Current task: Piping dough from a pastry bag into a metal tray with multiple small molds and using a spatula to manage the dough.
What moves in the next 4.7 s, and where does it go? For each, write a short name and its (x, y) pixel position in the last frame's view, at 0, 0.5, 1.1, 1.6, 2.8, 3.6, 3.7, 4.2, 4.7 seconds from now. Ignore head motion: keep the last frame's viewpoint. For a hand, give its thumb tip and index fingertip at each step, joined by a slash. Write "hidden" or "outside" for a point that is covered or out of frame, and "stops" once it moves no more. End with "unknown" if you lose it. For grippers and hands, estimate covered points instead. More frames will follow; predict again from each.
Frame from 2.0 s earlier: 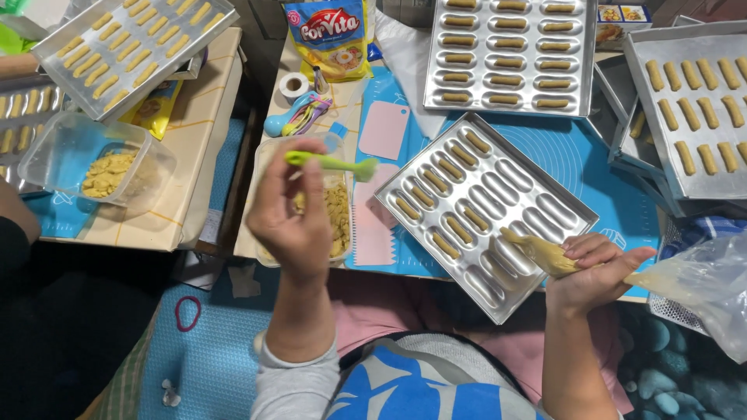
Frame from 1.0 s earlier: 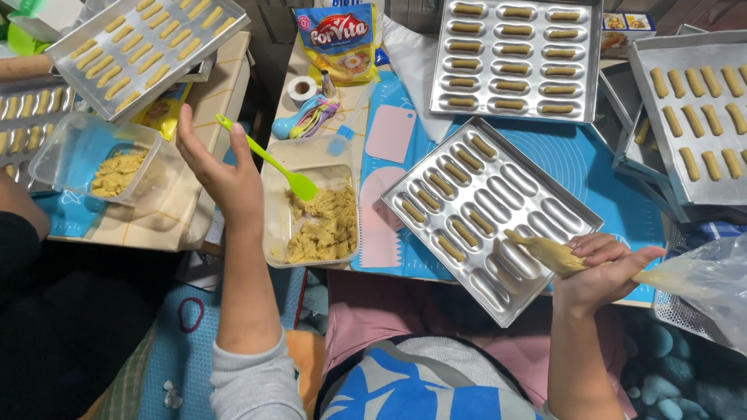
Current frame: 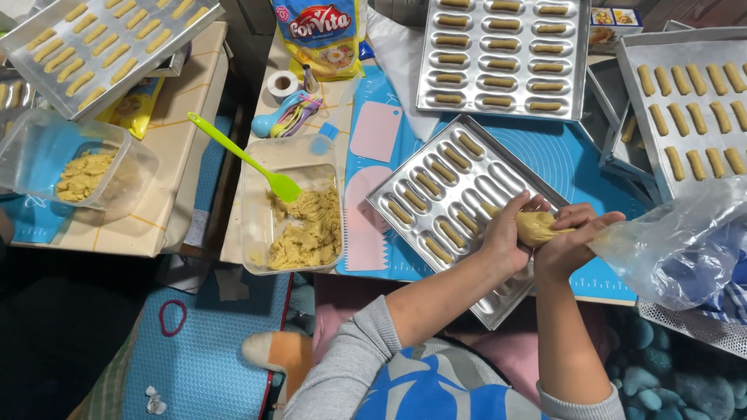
clear piping bag of dough: (589, 238) (583, 231) (556, 236) (590, 232) (587, 228) (592, 234) (592, 234) (598, 240) (608, 245)
left hand: (526, 194)/(534, 198) (502, 177)/(500, 196) (538, 191)/(531, 205) (530, 187)/(529, 202) (499, 187)/(506, 203) (497, 199)/(511, 203) (498, 200)/(504, 204) (503, 203)/(513, 210) (508, 208)/(516, 217)
right hand: (615, 221)/(580, 219) (573, 201)/(564, 216) (540, 229)/(544, 228) (586, 211)/(561, 216) (613, 203)/(558, 221) (619, 212)/(570, 231) (621, 213)/(571, 233) (628, 220)/(576, 239) (635, 228)/(582, 245)

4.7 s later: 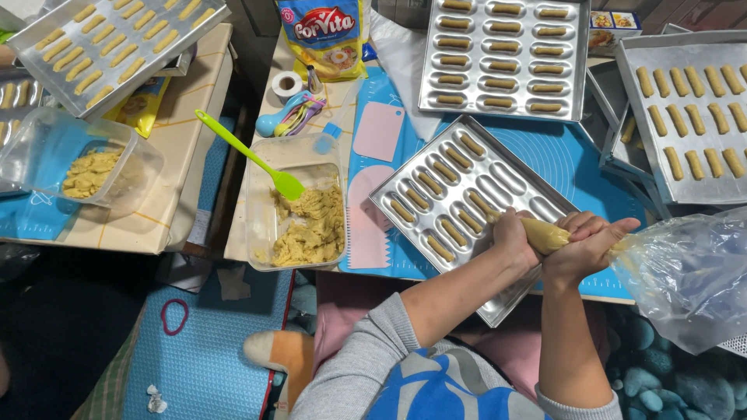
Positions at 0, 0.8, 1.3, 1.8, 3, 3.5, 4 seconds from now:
green silicone spatula: (250, 154) (250, 154) (250, 154) (248, 156) (495, 190) (497, 189) (501, 182)
clear piping bag of dough: (609, 247) (612, 251) (611, 253) (609, 252) (617, 256) (632, 264) (639, 268)
left hand: (510, 210)/(517, 218) (522, 213)/(521, 220) (416, 221)/(445, 217) (220, 131)/(199, 113) (501, 174)/(503, 153) (506, 173)/(509, 154) (508, 173)/(512, 151)
right hand: (637, 231)/(584, 247) (640, 235)/(584, 251) (641, 236)/(591, 254) (637, 234)/(587, 254) (641, 238)/(589, 256) (668, 254)/(607, 264) (679, 256)/(620, 267)

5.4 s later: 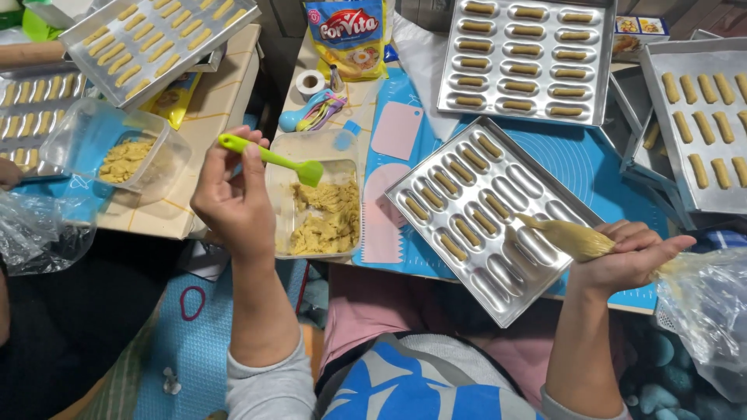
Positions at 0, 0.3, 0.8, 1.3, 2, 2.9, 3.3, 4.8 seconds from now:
clear piping bag of dough: (651, 261) (653, 260) (659, 261) (612, 253) (565, 247) (617, 233) (626, 224) (635, 226)
left hand: (257, 148)/(248, 132) (248, 146)/(244, 136) (272, 165)/(218, 141) (514, 185)/(520, 211) (564, 202)/(540, 201) (573, 191)/(576, 200) (557, 176)/(560, 187) (537, 187)/(555, 194)
right hand: (690, 249)/(633, 258) (693, 250)/(635, 260) (701, 252)/(643, 259) (628, 226)/(591, 246) (552, 244)/(542, 240) (609, 213)/(617, 212) (656, 207)/(606, 224) (664, 200)/(618, 221)

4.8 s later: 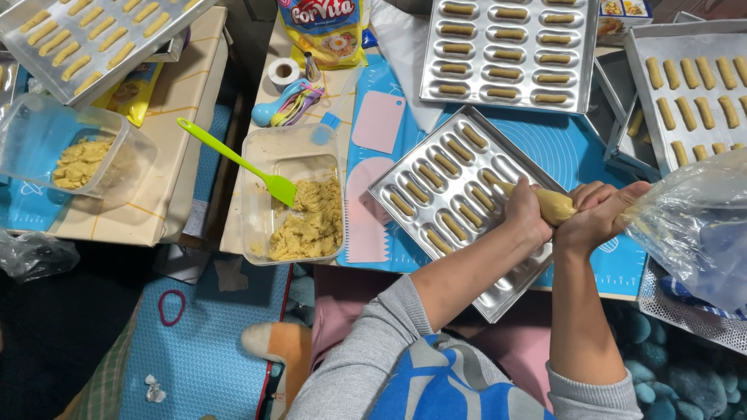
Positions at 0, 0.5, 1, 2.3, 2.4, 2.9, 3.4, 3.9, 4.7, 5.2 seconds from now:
green silicone spatula: (237, 159) (237, 159) (237, 159) (237, 159) (235, 160) (217, 137) (508, 171) (516, 170) stops
clear piping bag of dough: (615, 217) (621, 225) (625, 228) (618, 224) (619, 224) (624, 225) (629, 226) (639, 232) (660, 246) (664, 251)
left hand: (519, 179)/(537, 185) (521, 183)/(533, 195) (524, 188)/(535, 197) (166, 119)/(122, 96) (188, 122)/(159, 103) (175, 122)/(159, 98) (511, 157)/(518, 129) (528, 157)/(537, 131) (540, 161)/(552, 138) (534, 160)/(545, 134)
right hand: (644, 192)/(600, 213) (654, 201)/(604, 222) (657, 206)/(608, 227) (648, 200)/(636, 173) (650, 200)/(616, 193) (657, 199)/(614, 224) (662, 203)/(613, 230) (681, 213)/(623, 239) (703, 232)/(643, 248) (708, 236)/(647, 253)

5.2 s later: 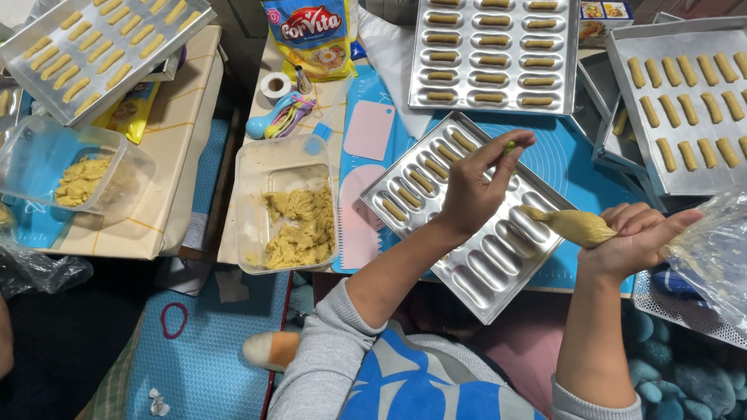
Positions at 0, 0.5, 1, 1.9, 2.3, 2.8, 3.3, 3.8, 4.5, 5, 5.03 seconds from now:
green silicone spatula: (508, 166) (261, 182) (250, 186) (252, 169) stops
clear piping bag of dough: (655, 243) (666, 253) (651, 248) (665, 266) (653, 264) (654, 263) (615, 261) (540, 255) (540, 247) (602, 226) (602, 225)
left hand: (519, 157)/(528, 131) (231, 185)/(213, 164) (218, 165)/(218, 151) (445, 280)/(440, 308) (438, 263)/(446, 286) (426, 260)/(436, 284) (515, 268)/(523, 258) (524, 196)/(509, 202) (542, 220)/(518, 213) (555, 181)/(540, 187) (555, 181)/(544, 186)
right hand: (696, 226)/(639, 246) (714, 238)/(659, 257) (696, 233)/(644, 252) (708, 253)/(653, 265) (697, 250)/(642, 267) (698, 249)/(642, 268) (652, 245)/(598, 264) (519, 250)/(526, 250) (529, 257)/(515, 248) (606, 206)/(591, 201) (610, 206)/(584, 204)

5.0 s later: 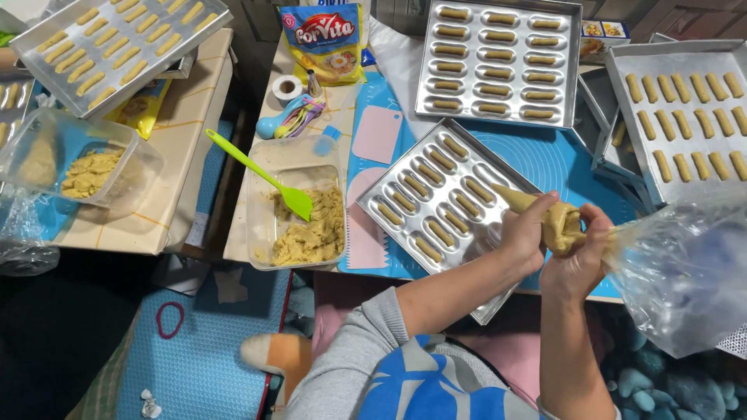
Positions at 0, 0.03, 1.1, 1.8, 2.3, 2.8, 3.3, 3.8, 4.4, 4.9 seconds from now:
green silicone spatula: (259, 170) (259, 170) (259, 170) (259, 170) (259, 170) (259, 170) (259, 170) (259, 170) (260, 173) (244, 150)
clear piping bag of dough: (601, 237) (601, 235) (592, 188) (596, 189) (603, 195) (611, 204) (614, 206) (614, 205) (610, 204) (617, 202)
left hand: (556, 192)/(540, 198) (556, 192)/(543, 197) (508, 166)/(525, 171) (508, 172)/(522, 175) (511, 175)/(523, 177) (513, 178)/(530, 181) (518, 182)/(531, 184) (516, 221)/(527, 222) (214, 134)/(184, 122) (205, 139)/(200, 122)
right hand: (606, 217)/(591, 212) (611, 217)/(585, 215) (608, 158)/(573, 184) (615, 161)/(580, 186) (623, 168)/(590, 188) (634, 175)/(600, 195) (637, 180)/(603, 196) (641, 179)/(603, 200) (638, 181)/(604, 196) (648, 182)/(609, 202)

